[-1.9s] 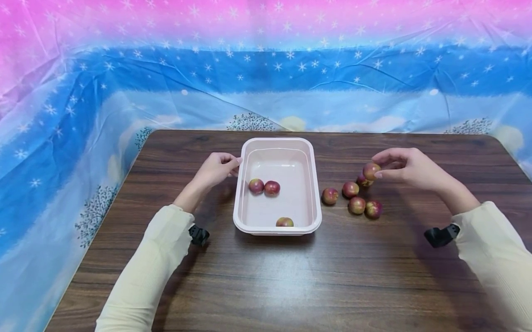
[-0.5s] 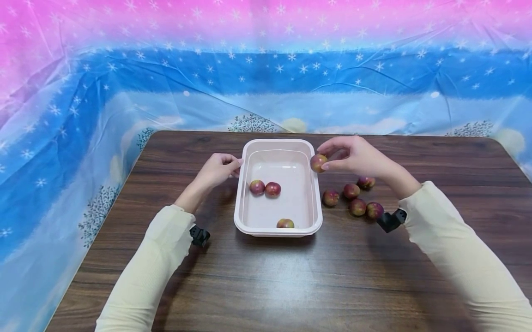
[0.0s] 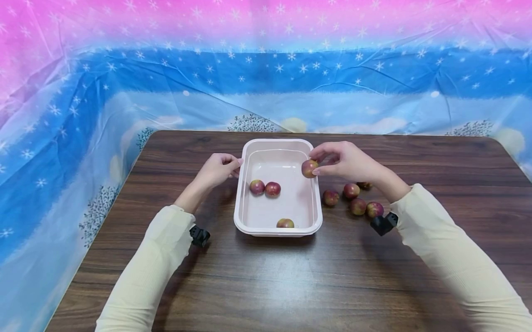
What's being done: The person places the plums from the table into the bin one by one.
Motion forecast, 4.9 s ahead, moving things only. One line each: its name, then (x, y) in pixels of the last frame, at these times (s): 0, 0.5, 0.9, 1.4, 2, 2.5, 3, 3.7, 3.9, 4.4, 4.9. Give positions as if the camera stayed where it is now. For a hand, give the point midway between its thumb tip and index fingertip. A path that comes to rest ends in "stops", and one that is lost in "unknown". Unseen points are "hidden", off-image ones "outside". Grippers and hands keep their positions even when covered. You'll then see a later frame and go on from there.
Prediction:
red-yellow plum: (309, 169) (271, 194) stops
right hand: (305, 165) (308, 165) (316, 164) (333, 165) (353, 177) (361, 190) (365, 198) stops

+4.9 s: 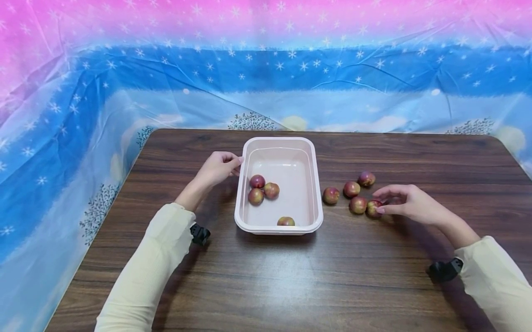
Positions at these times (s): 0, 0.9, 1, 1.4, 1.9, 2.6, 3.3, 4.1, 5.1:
red-yellow plum: (374, 208) (377, 200) (377, 198) (377, 188) (371, 175) (347, 163) (324, 162) (308, 168) (273, 172)
right hand: (365, 201) (368, 193) (368, 191) (368, 182) (363, 170) (339, 158) (319, 157) (302, 162) (332, 159)

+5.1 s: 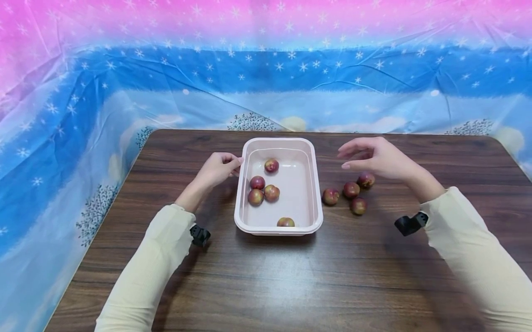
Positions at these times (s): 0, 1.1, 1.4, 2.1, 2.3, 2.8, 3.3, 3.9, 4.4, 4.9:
purple-red plum: (366, 180) (366, 180) (366, 180) (365, 179) (365, 180) (365, 180) (368, 176) (366, 158) (351, 147) (333, 146)
right hand: (332, 160) (363, 169) (362, 173) (358, 177) (359, 177) (359, 177) (361, 174) (359, 157) (345, 147) (326, 148)

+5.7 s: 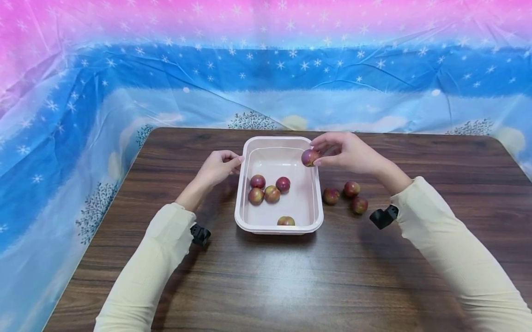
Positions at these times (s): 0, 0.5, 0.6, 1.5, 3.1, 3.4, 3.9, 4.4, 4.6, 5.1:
purple-red plum: (310, 158) (301, 183) stops
right hand: (306, 156) (305, 158) (307, 157) (328, 157) (355, 191) (353, 195) stops

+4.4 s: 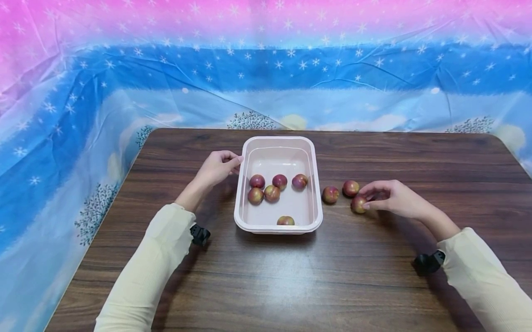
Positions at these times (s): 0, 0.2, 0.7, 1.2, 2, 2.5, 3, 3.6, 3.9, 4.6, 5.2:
red-yellow plum: (359, 205) (359, 205) (362, 202) (363, 192) (353, 171) (339, 163) (325, 162) (302, 163) (298, 166) (286, 204) (286, 204)
right hand: (351, 198) (351, 199) (353, 197) (355, 186) (345, 167) (332, 160) (316, 159) (296, 159) (293, 162) (303, 161) (321, 159)

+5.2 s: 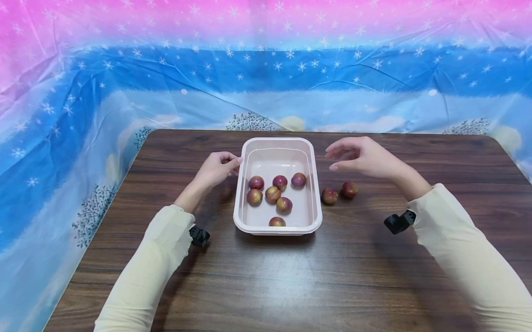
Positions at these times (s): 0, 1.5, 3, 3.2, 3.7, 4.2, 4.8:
red plum: (349, 190) (349, 190) (350, 190) (349, 190) (350, 186) (349, 173) (341, 160)
right hand: (320, 160) (343, 181) (341, 186) (341, 186) (342, 182) (340, 171) (334, 158)

